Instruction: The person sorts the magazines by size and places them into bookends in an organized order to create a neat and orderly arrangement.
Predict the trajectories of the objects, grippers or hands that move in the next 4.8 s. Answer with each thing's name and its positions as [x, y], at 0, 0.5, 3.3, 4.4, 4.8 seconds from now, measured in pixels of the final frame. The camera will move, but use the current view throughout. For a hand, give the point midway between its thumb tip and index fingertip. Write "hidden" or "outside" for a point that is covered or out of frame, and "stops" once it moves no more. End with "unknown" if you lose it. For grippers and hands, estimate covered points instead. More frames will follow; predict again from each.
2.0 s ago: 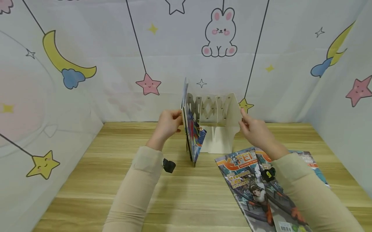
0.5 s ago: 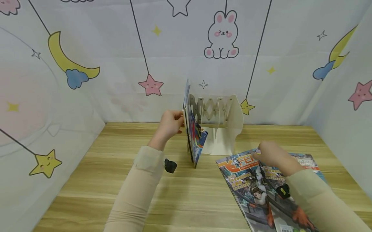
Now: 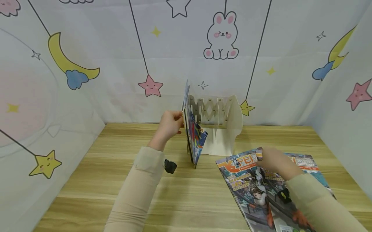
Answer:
magazine with illustrated front and purple back cover: [295, 195] [295, 195] [292, 197] [286, 193] [283, 191]
right hand: [254, 166] [257, 172] [262, 162] [266, 164] [267, 163]

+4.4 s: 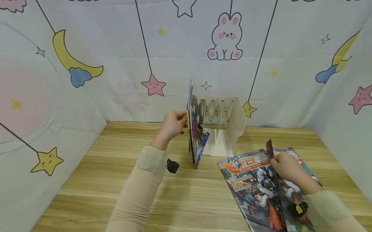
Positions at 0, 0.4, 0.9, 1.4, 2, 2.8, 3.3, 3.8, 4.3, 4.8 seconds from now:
magazine with illustrated front and purple back cover: [289, 192] [285, 191] [281, 189] [277, 185] [275, 182] [273, 180] [273, 179] [273, 177] stops
right hand: [269, 163] [269, 163] [271, 161] [272, 159] stops

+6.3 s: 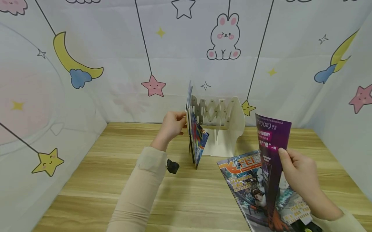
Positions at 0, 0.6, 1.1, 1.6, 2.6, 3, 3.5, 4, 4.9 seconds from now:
magazine with illustrated front and purple back cover: [273, 169] [273, 166] [273, 163] [274, 161] [276, 158] [274, 158] [268, 160] [263, 160] [259, 148]
right hand: [275, 154] [276, 150] [277, 149] [279, 148] [284, 149] [286, 151] [284, 154] [279, 155] [273, 142]

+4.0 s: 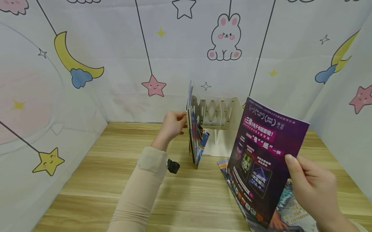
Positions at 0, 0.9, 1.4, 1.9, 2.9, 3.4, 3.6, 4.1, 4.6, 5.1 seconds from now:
magazine with illustrated front and purple back cover: [263, 160] [259, 149] [259, 145] [256, 143] [249, 136] [246, 136] [245, 136] [246, 135] [244, 132] [245, 129]
right hand: [280, 155] [274, 143] [272, 139] [269, 138] [259, 134] [256, 134] [255, 135] [257, 135] [256, 131] [257, 128]

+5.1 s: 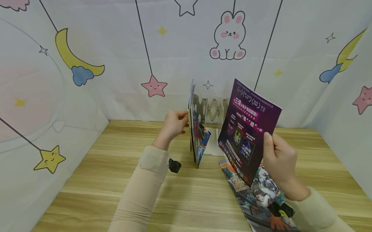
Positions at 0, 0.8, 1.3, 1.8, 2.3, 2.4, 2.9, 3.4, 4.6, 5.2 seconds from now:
magazine with illustrated front and purple back cover: [247, 132] [254, 128] [247, 130] [243, 130] [241, 130] [240, 130] [237, 129] [232, 129] [230, 127] [227, 126]
right hand: [260, 132] [266, 132] [257, 131] [251, 131] [249, 131] [249, 131] [242, 133] [234, 132] [230, 129] [226, 130]

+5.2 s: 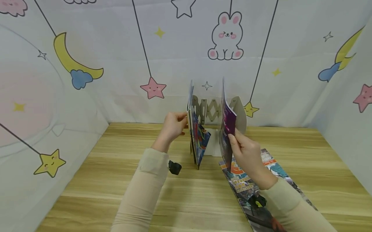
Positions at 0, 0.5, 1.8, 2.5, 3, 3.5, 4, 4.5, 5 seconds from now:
magazine with illustrated front and purple back cover: [227, 126] [222, 123] stops
right hand: [225, 131] [219, 138] [218, 150] [221, 155] [222, 161] [223, 166] [226, 173] [228, 178] [230, 183]

